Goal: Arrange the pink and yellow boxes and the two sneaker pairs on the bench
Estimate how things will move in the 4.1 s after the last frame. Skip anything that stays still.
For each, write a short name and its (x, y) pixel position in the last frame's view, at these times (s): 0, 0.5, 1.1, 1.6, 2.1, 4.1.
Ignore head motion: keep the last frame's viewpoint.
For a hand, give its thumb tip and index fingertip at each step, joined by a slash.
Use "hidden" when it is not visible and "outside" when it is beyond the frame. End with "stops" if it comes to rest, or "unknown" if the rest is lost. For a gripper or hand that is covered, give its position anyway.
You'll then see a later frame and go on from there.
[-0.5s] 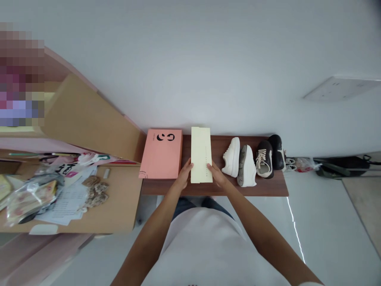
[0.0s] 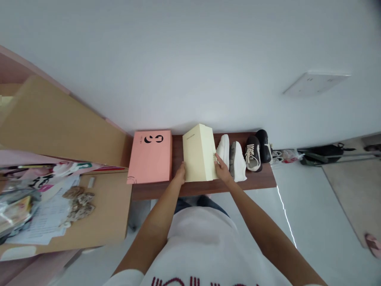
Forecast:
pale yellow shoe box: (199, 153) (194, 152) (192, 154) (191, 155) stops
right hand: (214, 161)/(215, 154) (206, 163)/(207, 153) (201, 164)/(201, 159) (200, 164)/(200, 160) unknown

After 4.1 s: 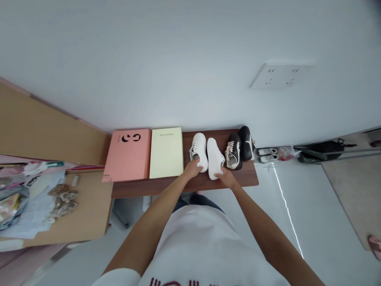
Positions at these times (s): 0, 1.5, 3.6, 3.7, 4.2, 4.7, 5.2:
white sneaker: (199, 151) (191, 145) (192, 148) stops
white sneaker: (215, 158) (207, 144) stops
black sneaker with cream laces: (233, 151) (233, 151) (230, 146) (228, 145) (228, 142) stops
left hand: (201, 168)/(200, 163) (196, 163)/(197, 161) (234, 163)/(233, 161) (233, 161)/(233, 159) (233, 159)/(234, 159) stops
right hand: (214, 174)/(215, 169) (205, 161)/(206, 161) (246, 157)/(248, 153) (246, 157)/(248, 153) (242, 159)/(243, 155) stops

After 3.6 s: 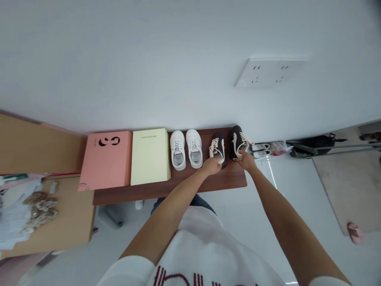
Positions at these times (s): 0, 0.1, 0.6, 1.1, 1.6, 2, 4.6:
black sneaker with cream laces: (239, 142) (240, 141) (232, 142) (232, 143) (232, 145) (232, 144) (220, 151)
left hand: (221, 167)/(221, 164) (221, 165)/(221, 162) (221, 162)/(222, 161) (221, 160)/(223, 160) (222, 161)/(222, 159) (212, 161)/(212, 159) (86, 166)/(87, 163)
right hand: (235, 159)/(237, 155) (235, 159)/(237, 155) (231, 161)/(232, 157) (232, 162)/(232, 158) (231, 160)/(232, 158) (224, 157)/(225, 156) (121, 170)/(130, 160)

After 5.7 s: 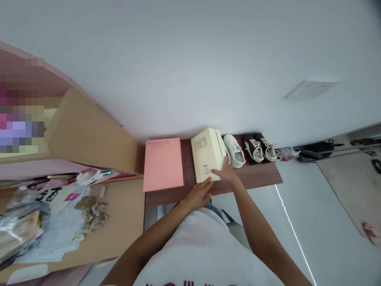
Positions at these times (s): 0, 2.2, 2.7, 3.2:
black sneaker with cream laces: (266, 147) (271, 141) hidden hidden
left hand: (209, 195)/(214, 182) (258, 168)/(255, 160) (260, 159)/(261, 161) (263, 167)/(258, 163)
right hand: (212, 170)/(225, 158) (261, 148)/(260, 152) unknown

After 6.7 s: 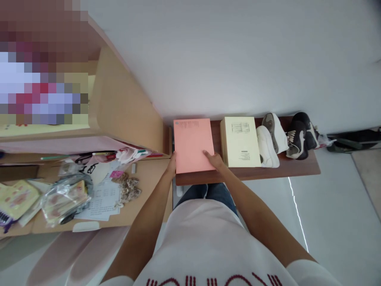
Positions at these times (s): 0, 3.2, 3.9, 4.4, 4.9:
left hand: (176, 151)/(183, 153) (185, 150)/(186, 152) (182, 153)/(180, 149) (181, 152)/(180, 148) (180, 150)/(171, 145)

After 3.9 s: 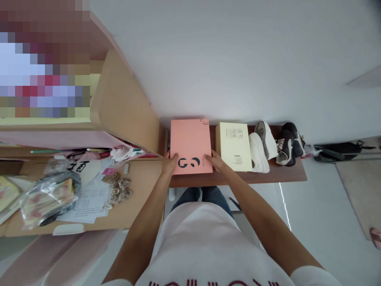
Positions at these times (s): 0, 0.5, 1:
left hand: (177, 154)/(175, 151) (176, 154)/(175, 150) (175, 152)/(167, 146)

